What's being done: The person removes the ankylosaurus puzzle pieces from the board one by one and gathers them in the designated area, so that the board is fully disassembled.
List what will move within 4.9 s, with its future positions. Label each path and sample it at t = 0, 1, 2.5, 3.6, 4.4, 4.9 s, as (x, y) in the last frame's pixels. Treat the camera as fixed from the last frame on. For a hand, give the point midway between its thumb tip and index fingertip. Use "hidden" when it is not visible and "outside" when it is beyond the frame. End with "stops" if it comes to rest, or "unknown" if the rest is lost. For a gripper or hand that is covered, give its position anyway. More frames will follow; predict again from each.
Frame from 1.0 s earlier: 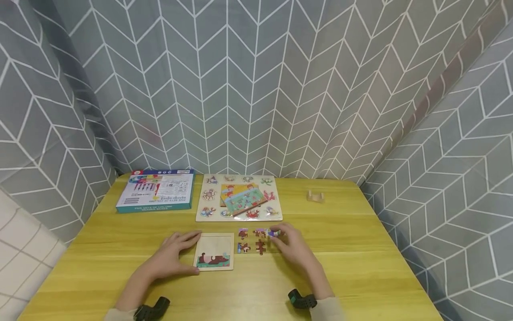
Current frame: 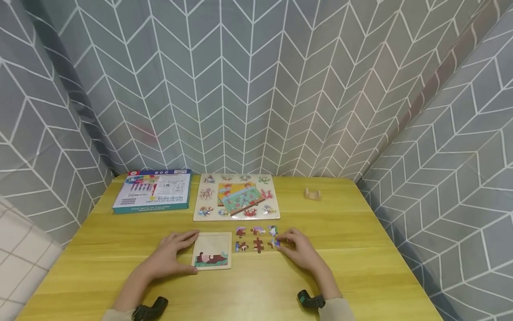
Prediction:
teal and maroon corner puzzle piece: (200, 259) (200, 259) (201, 259) (205, 255) (239, 260) (238, 266)
right hand: (274, 245) (271, 242) (201, 258) (203, 251) (236, 261) (238, 268)

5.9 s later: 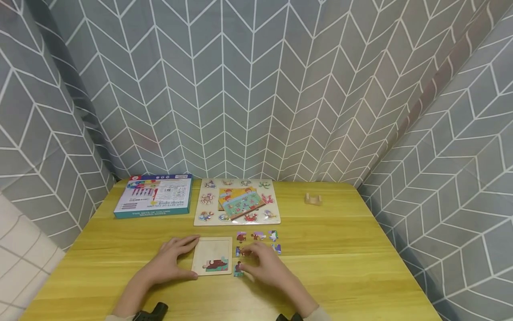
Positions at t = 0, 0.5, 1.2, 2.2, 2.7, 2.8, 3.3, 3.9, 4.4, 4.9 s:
maroon puzzle piece with teal edge: (211, 266) (211, 266) (211, 265) (212, 265) (211, 265) (211, 264) (222, 255) (259, 263) (258, 267) (258, 267)
right hand: (236, 262) (213, 250) (206, 266) (209, 265) (207, 268) (208, 267) (218, 257) (256, 265) (256, 269) (256, 270)

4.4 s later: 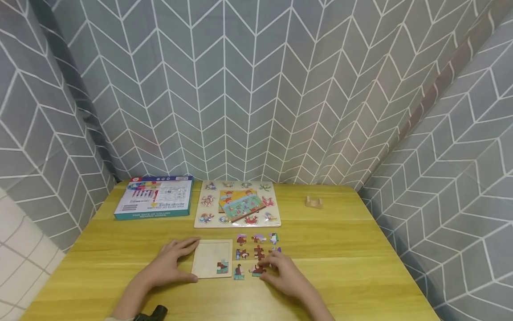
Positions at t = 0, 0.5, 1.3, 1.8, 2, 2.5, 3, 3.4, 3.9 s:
mostly teal corner puzzle piece: (222, 267) (222, 267) (222, 267) (223, 267) (223, 267) (223, 267) (222, 266) (221, 265) (265, 259)
right hand: (256, 272) (256, 273) (235, 254) (222, 270) (220, 270) (219, 270) (219, 269) (218, 266) (262, 261)

